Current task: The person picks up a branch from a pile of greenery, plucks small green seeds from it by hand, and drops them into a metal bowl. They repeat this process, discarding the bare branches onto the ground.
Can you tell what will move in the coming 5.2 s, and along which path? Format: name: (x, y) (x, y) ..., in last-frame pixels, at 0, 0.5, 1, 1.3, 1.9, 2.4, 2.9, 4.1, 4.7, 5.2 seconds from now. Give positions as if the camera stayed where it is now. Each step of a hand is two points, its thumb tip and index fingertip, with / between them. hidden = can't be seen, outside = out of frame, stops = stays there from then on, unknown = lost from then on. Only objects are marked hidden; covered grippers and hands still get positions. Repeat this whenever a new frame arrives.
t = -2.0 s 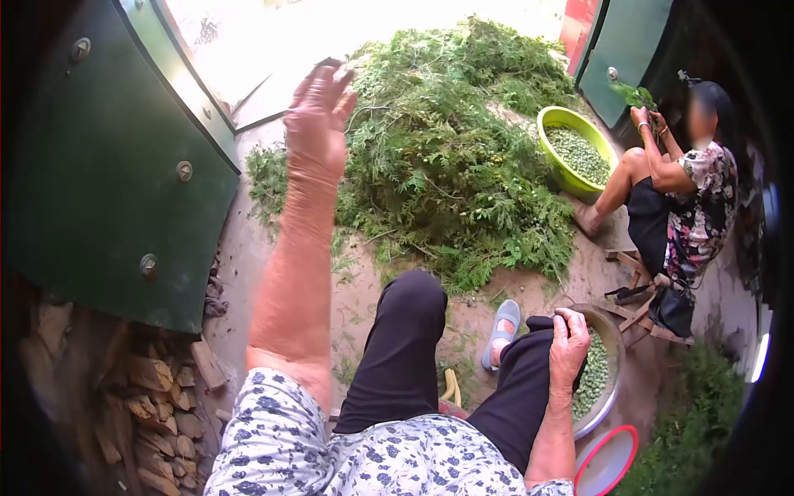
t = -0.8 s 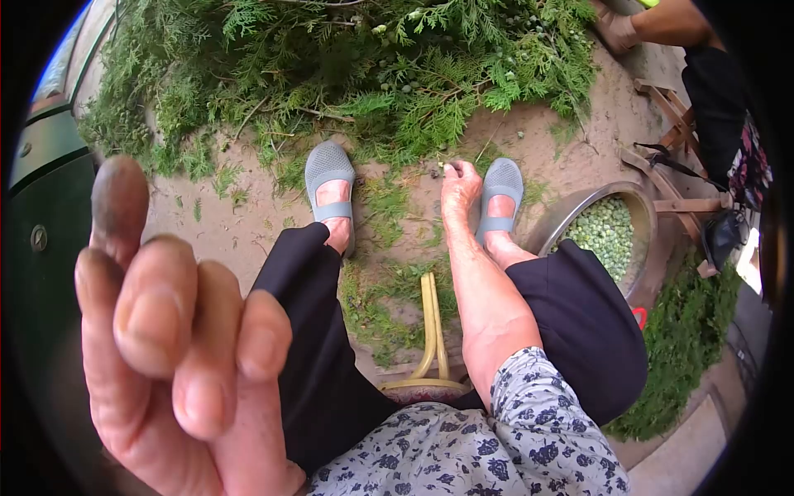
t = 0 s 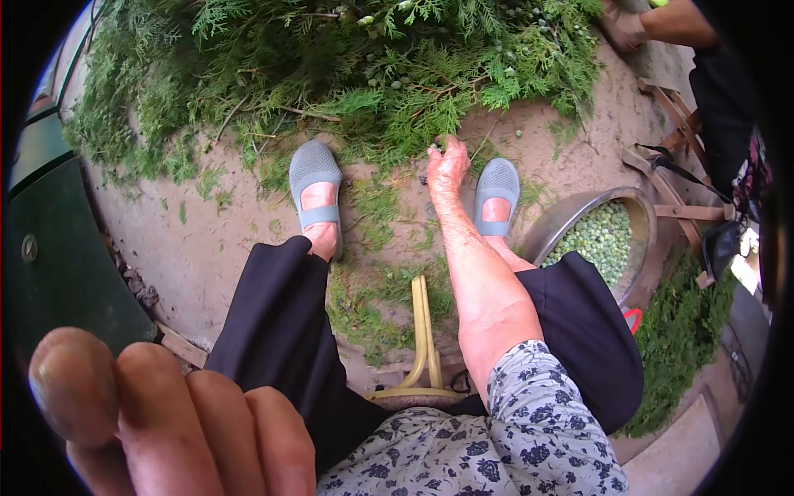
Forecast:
green cypress branch with seeds: (428, 109) (428, 109) (428, 109) (428, 109) (428, 109) (428, 109) (415, 97) outside (744, 260) (593, 441)
few loose green seeds: (437, 148) (525, 139) (462, 161) (422, 176) hidden hidden hidden hidden hidden hidden
right hand: (430, 151)/(443, 138) (516, 135)/(526, 132) (484, 135)/(485, 134) (415, 181)/(422, 173) (615, 165)/(608, 147) (523, 122)/(512, 110) (459, 91)/(463, 93) unknown

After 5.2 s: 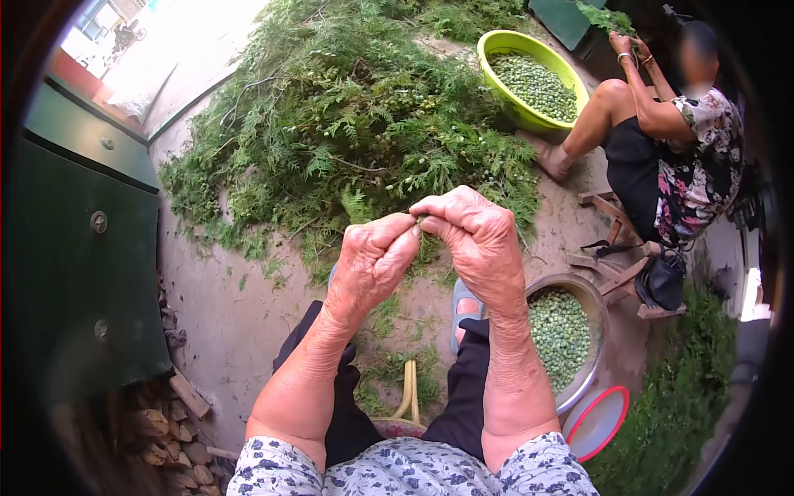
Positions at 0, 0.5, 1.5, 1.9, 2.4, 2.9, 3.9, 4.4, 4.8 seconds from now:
green cypress branch with seeds: (416, 236) (425, 221) (377, 206) (391, 164) (362, 166) (385, 184) (389, 183) (402, 176) (410, 196)
handful of small green seeds: hidden hidden hidden (413, 146) (379, 171) (420, 194) (425, 197) (466, 195) (478, 195)
left hand: (414, 236)/(415, 229) (414, 235)/(421, 225) (385, 239)/(403, 266) (333, 169)/(351, 197) (378, 188)/(380, 180) (410, 213)/(414, 205) (411, 211)/(415, 205) (418, 206)/(422, 198) (429, 232)/(428, 224)
right hand: (424, 225)/(417, 205) (450, 191)/(434, 186) (406, 219)/(392, 229) (411, 201)/(405, 207) (386, 217)/(388, 234) (426, 195)/(431, 185) (436, 189)/(436, 185) (482, 169)/(462, 177) (421, 211)/(425, 190)

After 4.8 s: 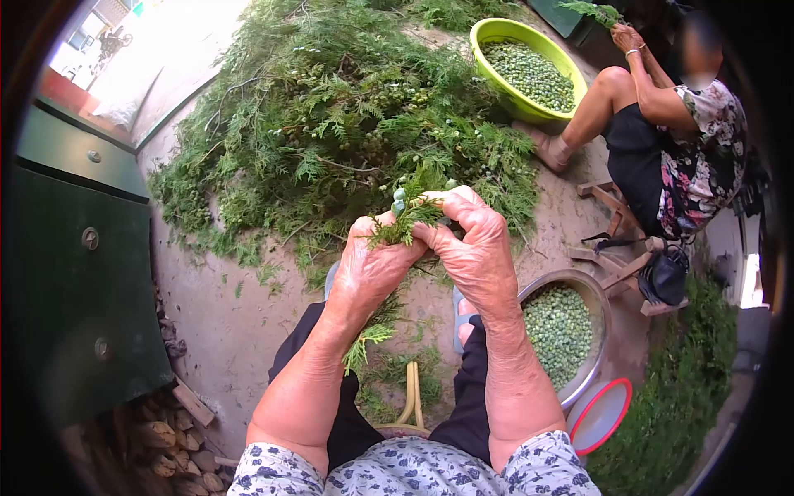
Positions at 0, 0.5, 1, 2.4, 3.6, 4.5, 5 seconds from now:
green cypress branch with seeds: (403, 223) (393, 215) (410, 226) (400, 222) (424, 225) (327, 253) (253, 250)
handful of small green seeds: (480, 207) (497, 205) (514, 204) (540, 191) hidden hidden hidden
left hand: (427, 244)/(425, 236) (415, 222)/(416, 210) (415, 234)/(415, 220) (403, 231)/(406, 222) (438, 248)/(436, 237) (321, 241)/(341, 261) (248, 228)/(267, 238)
right hand: (416, 226)/(420, 202) (427, 216)/(430, 205) (529, 178)/(515, 175) (556, 173)/(540, 168) (479, 187)/(485, 192) (595, 330)/(601, 322) (617, 347)/(620, 353)

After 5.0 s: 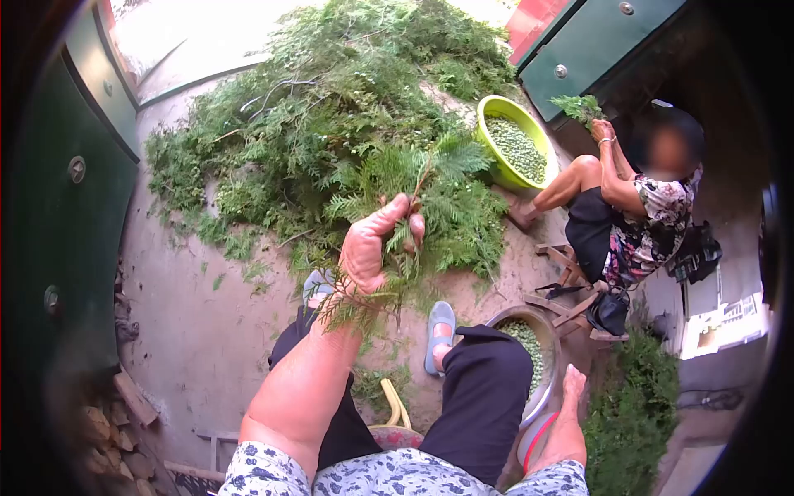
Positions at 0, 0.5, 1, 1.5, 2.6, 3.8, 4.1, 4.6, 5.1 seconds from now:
green cypress branch with seeds: (391, 211) (329, 231) (359, 236) (367, 137) hidden hidden hidden hidden hidden
bushy cypress branch with seed clusters: hidden hidden hidden hidden (378, 263) (429, 266) (443, 245) (486, 241) (485, 238)
left hand: (395, 192)/(409, 204) (301, 182)/(332, 183) (293, 192)/(299, 186) (268, 196)/(268, 192) (284, 199)/(296, 193) (415, 240)/(398, 242) (421, 237)/(413, 220) (448, 241)/(438, 227) (459, 232)/(458, 227)
right hand: (572, 365)/(574, 371) (578, 304)/(575, 299) (399, 302)/(396, 311) (443, 151)/(437, 158) (352, 258)/(361, 252) (439, 277)/(439, 263) (450, 278)/(434, 280) (482, 241)/(475, 235) (472, 254)/(468, 240)

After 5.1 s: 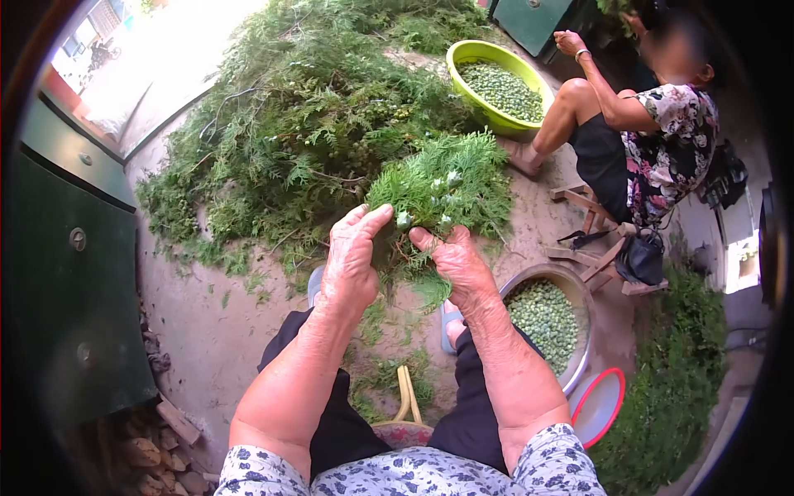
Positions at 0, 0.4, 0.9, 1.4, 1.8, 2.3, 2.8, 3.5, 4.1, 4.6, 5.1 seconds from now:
bushy cypress branch with seed clusters: (428, 205) (429, 197) (413, 213) (414, 222) (407, 232) (389, 214) (395, 211) (402, 209) (398, 198) (396, 193) (391, 193)
left hand: (387, 205)/(389, 199) (393, 208)/(398, 201) (391, 210)/(394, 198) (401, 223)/(407, 214) (399, 221)/(405, 208) (371, 201)/(370, 197) (394, 231)/(381, 188) (392, 232)/(379, 184) (384, 232)/(374, 197) (396, 220)/(385, 195) (381, 204)/(389, 213)
right hand: (412, 229)/(409, 211) (407, 235)/(402, 220) (442, 200)/(440, 189) (408, 224)/(419, 211) (437, 206)/(431, 204) (405, 229)/(399, 217) (398, 225)/(405, 213) (409, 227)/(406, 225) (401, 230)/(411, 219) (403, 230)/(407, 216) (444, 196)/(444, 188)

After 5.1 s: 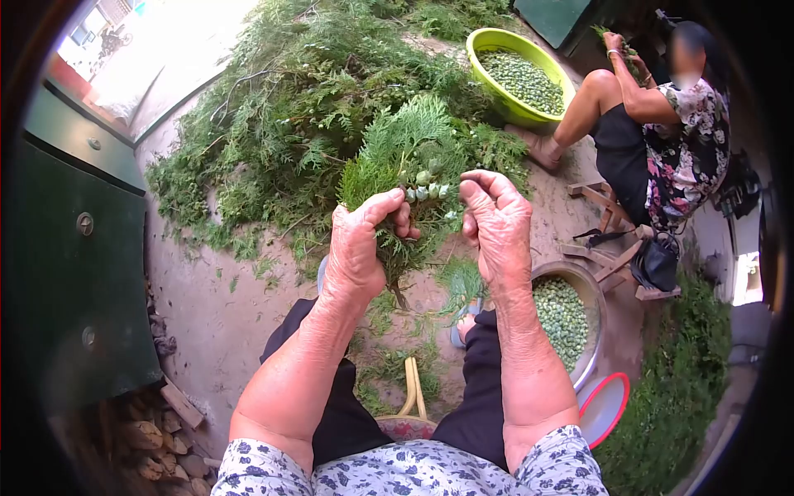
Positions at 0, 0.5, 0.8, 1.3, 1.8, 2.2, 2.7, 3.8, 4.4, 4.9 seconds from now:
bushy cypress branch with seed clusters: (407, 180) (408, 181) (413, 190) (409, 184) (422, 282) (424, 359) (499, 400) (482, 399) (456, 403) (487, 405)
left hand: (396, 191)/(404, 201) (398, 193)/(405, 212) (414, 205)/(413, 224) (413, 206)/(415, 200) (423, 263)/(433, 262) (414, 380)/(420, 352) (502, 413)/(504, 391) (485, 406)/(487, 394) (454, 409)/(453, 393) (482, 414)/(481, 397)
right hand: (463, 185)/(463, 176) (461, 196)/(468, 165) (435, 223)/(428, 186) (442, 213)/(442, 172) (462, 247)/(465, 215) (456, 369)/(464, 344) (520, 399)/(522, 391) (495, 436)/(502, 423) (479, 414)/(486, 413) (498, 413)/(507, 408)

